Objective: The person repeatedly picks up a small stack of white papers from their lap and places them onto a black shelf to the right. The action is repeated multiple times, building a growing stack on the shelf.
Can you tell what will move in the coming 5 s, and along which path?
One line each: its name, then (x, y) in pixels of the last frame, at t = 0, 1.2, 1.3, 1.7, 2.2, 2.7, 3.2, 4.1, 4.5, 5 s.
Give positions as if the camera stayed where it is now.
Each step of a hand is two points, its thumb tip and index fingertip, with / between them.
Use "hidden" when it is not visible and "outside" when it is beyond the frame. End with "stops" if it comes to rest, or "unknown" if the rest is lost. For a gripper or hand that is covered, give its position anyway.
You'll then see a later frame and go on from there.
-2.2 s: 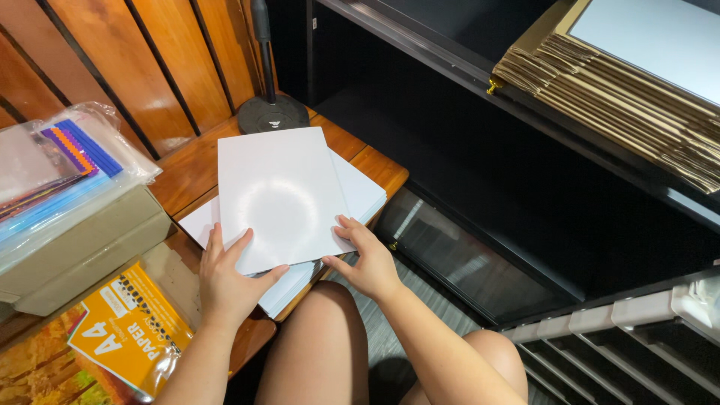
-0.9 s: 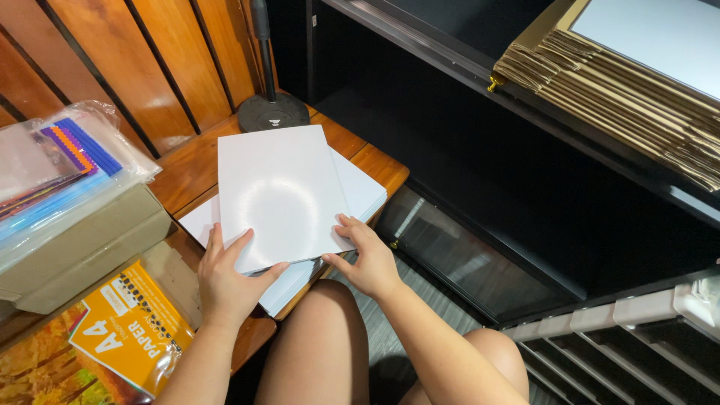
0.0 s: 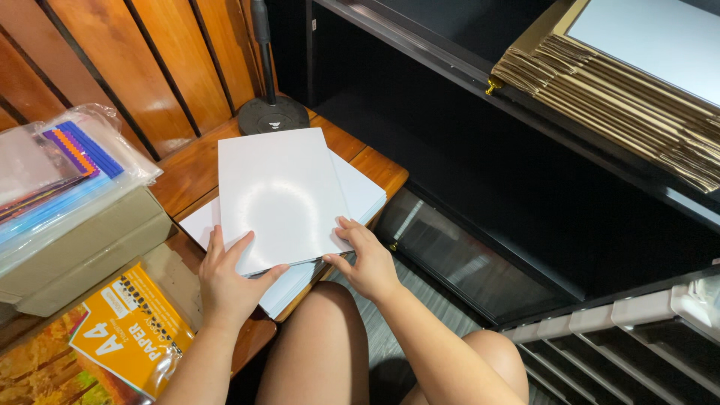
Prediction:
thin stack of glossy white paper: (281, 198) (280, 194) (279, 194) (282, 194) (282, 196) (282, 196) (282, 196) (284, 194) (286, 186) (333, 154)
left hand: (287, 268)/(251, 234) (281, 260)/(232, 231) (279, 261)/(230, 232) (280, 268)/(228, 230) (279, 272)/(240, 236) (281, 271)/(241, 236) (281, 271)/(242, 235) (276, 266)/(247, 233) (274, 265)/(247, 231) (302, 259)/(274, 213)
right hand: (325, 257)/(338, 235) (328, 244)/(348, 215) (331, 239)/(352, 209) (344, 232)/(353, 216) (344, 235)/(353, 218) (344, 234)/(353, 218) (344, 234)/(353, 218) (346, 224)/(344, 211) (354, 222)/(345, 203) (422, 212)/(409, 182)

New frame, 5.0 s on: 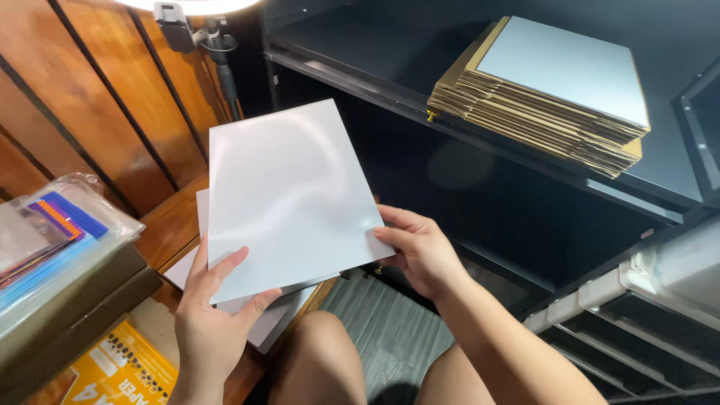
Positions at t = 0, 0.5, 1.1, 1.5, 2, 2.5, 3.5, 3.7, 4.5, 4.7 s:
thin stack of glossy white paper: (290, 194) (403, 94) (570, 31) (578, 36) (576, 45) (571, 54) (565, 60) (566, 59) (565, 60) (571, 59)
left hand: (273, 291)/(242, 251) (372, 182)/(339, 131) (506, 80)/(486, 41) (518, 73)/(508, 40) (514, 77)/(504, 47) (511, 80)/(502, 53) (509, 81)/(501, 55) (510, 80)/(502, 58) (506, 80)/(502, 62) (507, 90)/(491, 54)
right hand: (375, 233)/(362, 208) (516, 153)/(504, 124) (652, 97)/(658, 72) (647, 93)/(650, 72) (639, 97)/(641, 77) (633, 101)/(636, 85) (630, 102)/(629, 95) (630, 102)/(627, 95) (624, 117)/(628, 105) (630, 119)/(632, 108)

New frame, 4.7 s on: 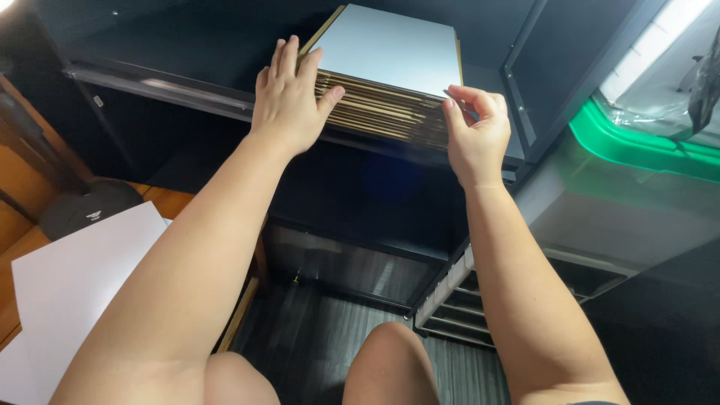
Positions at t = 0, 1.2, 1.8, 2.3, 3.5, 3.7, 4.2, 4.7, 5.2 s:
thin stack of glossy white paper: (76, 281) (99, 295) stops
left hand: (338, 86)/(317, 50) (151, 365)/(129, 337) (153, 364)/(127, 337) (151, 361)/(126, 338) (149, 358)/(122, 340) (149, 358)/(122, 340) (149, 358)/(121, 340) (148, 357)/(121, 340) (126, 377)/(96, 357)
right hand: (449, 101)/(449, 89) (179, 353)/(170, 314) (170, 351)/(167, 311) (168, 352)/(168, 311) (168, 344)/(172, 311) (168, 344)/(173, 312) (169, 344)/(175, 312) (170, 344)/(175, 311) (170, 341)/(181, 312)

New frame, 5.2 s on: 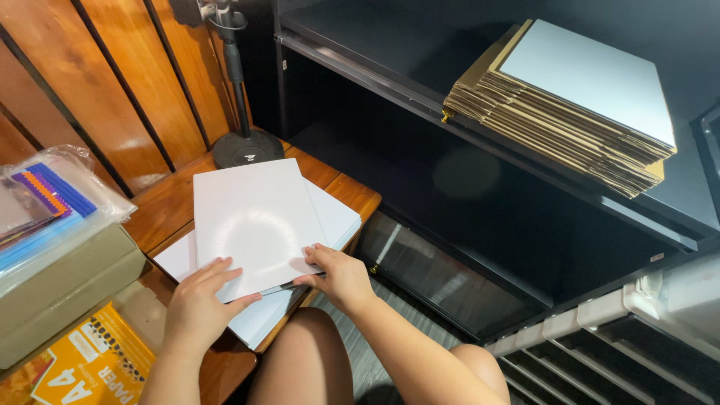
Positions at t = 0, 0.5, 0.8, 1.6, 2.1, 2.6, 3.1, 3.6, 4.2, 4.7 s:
thin stack of glossy white paper: (257, 225) (258, 223) (258, 220) (258, 224) (259, 226) (259, 225) (258, 222) (276, 215) (369, 129) (545, 46)
left hand: (255, 298)/(239, 273) (250, 290)/(210, 262) (247, 277)/(211, 257) (258, 295)/(201, 258) (259, 301)/(203, 259) (257, 298)/(204, 259) (254, 292)/(205, 253) (264, 291)/(213, 242) (333, 227)/(278, 154) (496, 109)/(448, 33)
right hand: (297, 282)/(308, 261) (299, 275)/(326, 239) (299, 266)/(330, 230) (320, 252)/(329, 235) (320, 253)/(328, 236) (323, 249)/(322, 249) (325, 247)/(321, 236) (349, 239)/(346, 224) (469, 187)/(460, 163) (640, 117)/(644, 98)

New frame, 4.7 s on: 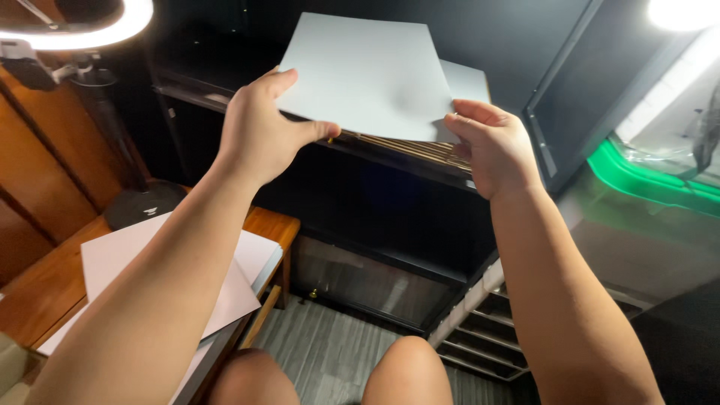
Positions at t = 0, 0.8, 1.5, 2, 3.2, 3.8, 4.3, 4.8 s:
thin stack of glossy white paper: (366, 74) (434, 71) (431, 82) stops
left hand: (339, 128)/(289, 71) (406, 97)/(378, 56) (405, 103)/(376, 67) (405, 107)/(376, 73) (406, 108)/(376, 76) (405, 110)/(375, 83) (399, 108)/(371, 89) (389, 130)/(363, 98)
right hand: (447, 118)/(451, 104) (491, 108)/(497, 100) (486, 112)/(491, 106) (486, 115)/(490, 110) (486, 112)/(496, 107) (484, 116)/(498, 106) (481, 133)/(488, 123) (478, 144)/(483, 135)

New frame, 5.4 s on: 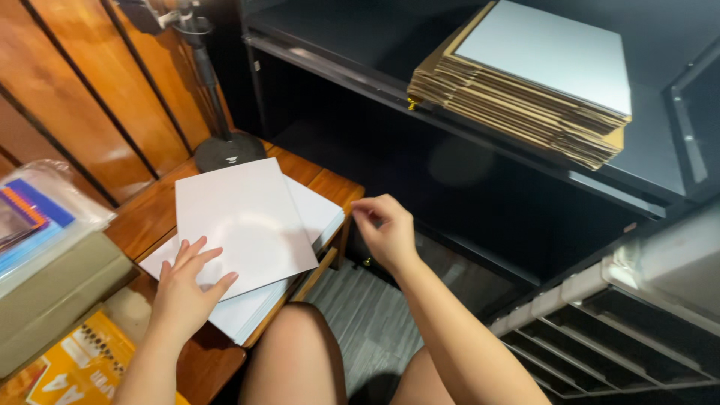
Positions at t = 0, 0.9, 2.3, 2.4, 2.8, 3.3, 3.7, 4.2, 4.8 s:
thin stack of glossy white paper: (241, 225) (227, 225) stops
left hand: (233, 277)/(222, 255) (238, 300)/(218, 268) (244, 296)/(225, 271) (244, 296)/(225, 271) (210, 279)/(179, 266) (220, 295)/(178, 268) (204, 286)/(178, 265) (213, 303)/(176, 258) (233, 296)/(188, 262)
right hand: (356, 210)/(353, 206) (273, 286)/(278, 250) (269, 286)/(281, 254) (270, 286)/(281, 255) (273, 280)/(281, 255) stops

